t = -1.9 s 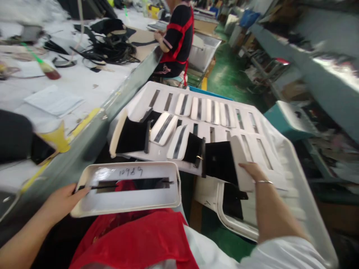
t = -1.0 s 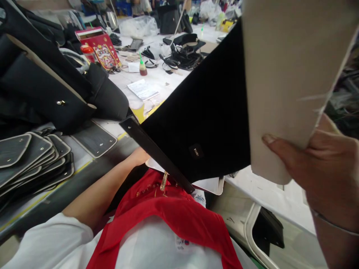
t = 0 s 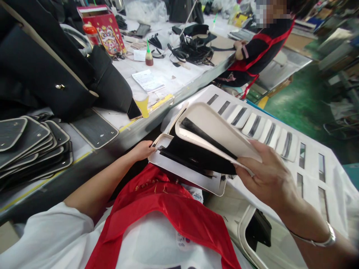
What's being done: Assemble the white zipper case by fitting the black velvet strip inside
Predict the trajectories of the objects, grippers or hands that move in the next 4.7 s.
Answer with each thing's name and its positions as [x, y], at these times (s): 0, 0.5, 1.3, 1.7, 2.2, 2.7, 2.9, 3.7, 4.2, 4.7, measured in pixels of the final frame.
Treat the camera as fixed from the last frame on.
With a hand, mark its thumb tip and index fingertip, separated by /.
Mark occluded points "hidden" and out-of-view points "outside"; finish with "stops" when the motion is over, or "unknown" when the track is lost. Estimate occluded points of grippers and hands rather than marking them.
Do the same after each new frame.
white zipper case shell: [185, 170] [183, 173] [184, 173] [185, 168] [188, 159] [189, 158] [189, 157] [191, 159] stops
white insert with black velvet strip: [212, 140] [187, 156] [184, 159] [185, 160] [187, 156] [188, 157] stops
right hand: [237, 165]/[236, 162] [197, 168]/[200, 167] [184, 162]/[185, 164] [178, 166]/[174, 157] [162, 156]/[160, 146] [161, 160]/[157, 149] stops

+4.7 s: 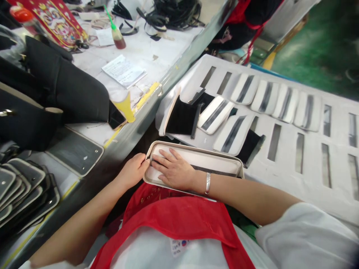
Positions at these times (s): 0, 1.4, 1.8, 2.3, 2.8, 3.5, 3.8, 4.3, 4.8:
left hand: [150, 159]/[144, 166] [151, 163]/[144, 166] [149, 159]/[144, 165] [152, 160]/[145, 164] [154, 159]/[148, 163] [154, 158]/[148, 161] [157, 157]/[149, 159] [157, 157]/[147, 160] [156, 158]/[147, 162]
right hand: [160, 177]/[153, 164] [163, 170]/[155, 164] [163, 170]/[154, 163] [164, 169]/[155, 162] [164, 170]/[156, 163] [165, 169]/[157, 162] [165, 169]/[156, 161] [174, 165]/[164, 157] [203, 151]/[202, 144]

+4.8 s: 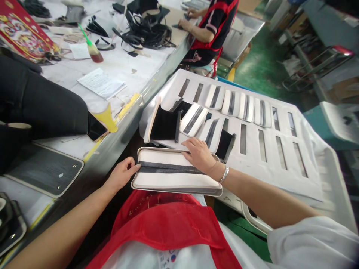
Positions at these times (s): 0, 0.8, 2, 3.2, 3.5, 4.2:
left hand: [140, 164]/[131, 170] [140, 165]/[132, 170] [138, 166]/[137, 166] [160, 187]/[168, 180] [161, 189]/[168, 180] [191, 183]/[197, 171]
right hand: [184, 152]/[182, 145] [182, 168]/[178, 165] [179, 184]/[179, 180] [183, 198]/[181, 187] [179, 192]/[181, 194] [217, 174]/[220, 182]

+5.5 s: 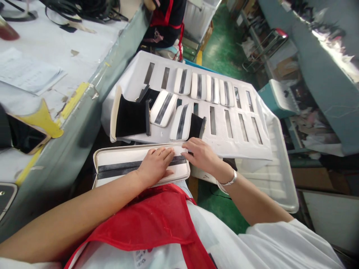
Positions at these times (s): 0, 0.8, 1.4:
white zipper case shell: [141, 166] [143, 170] [150, 166]
white insert with black velvet strip: [140, 165] [142, 165] [148, 162]
left hand: [173, 170]/[175, 153] [176, 183]/[177, 175] [177, 185]/[176, 170]
right hand: [182, 154]/[183, 150] [160, 146]/[168, 145] [160, 144]/[166, 139]

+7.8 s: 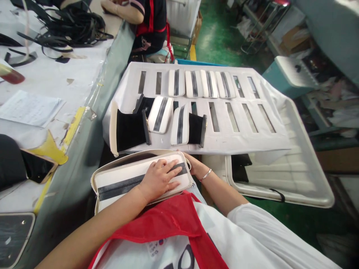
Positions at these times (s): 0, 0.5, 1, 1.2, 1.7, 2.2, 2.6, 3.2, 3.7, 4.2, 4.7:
white zipper case shell: [142, 178] [142, 180] [144, 179] [144, 178] [144, 182] [133, 185] [139, 181] stops
white insert with black velvet strip: [141, 180] [142, 181] [143, 181] [142, 181] [142, 181] [132, 184] [137, 180] stops
left hand: [178, 182]/[181, 169] [178, 182]/[181, 169] [179, 182]/[181, 169] [179, 182]/[181, 168] [179, 182]/[181, 169] [178, 181]/[184, 159] [178, 181]/[181, 161] [177, 182]/[182, 159] [178, 182]/[182, 157] [178, 182]/[180, 168] [177, 182]/[179, 163]
right hand: [178, 150]/[170, 162] [184, 162]/[179, 164] [189, 157]/[190, 159] [191, 155]/[191, 157] [196, 169]/[193, 167] [185, 169]/[184, 166] [183, 188]/[191, 187] [187, 187]/[195, 197] [189, 170]/[193, 172] [189, 165]/[194, 171] [186, 171]/[196, 176]

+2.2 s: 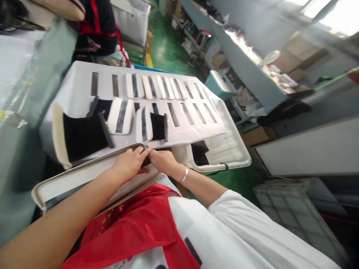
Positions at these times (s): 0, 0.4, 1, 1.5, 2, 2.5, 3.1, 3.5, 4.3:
white zipper case shell: [98, 183] [105, 179] [108, 177] [109, 178] [108, 177] [105, 178] stops
white insert with black velvet strip: [96, 183] [103, 178] stops
left hand: [147, 169]/[150, 149] [147, 169]/[147, 151] [146, 170]/[147, 149] [147, 170]/[147, 147] [147, 170]/[148, 157] [146, 170]/[146, 153] stops
right hand: [151, 157]/[151, 156] [152, 174]/[160, 173] [154, 169]/[163, 177] [155, 156]/[159, 158] [155, 153]/[160, 158] [153, 158]/[161, 160] [155, 155]/[162, 160] stops

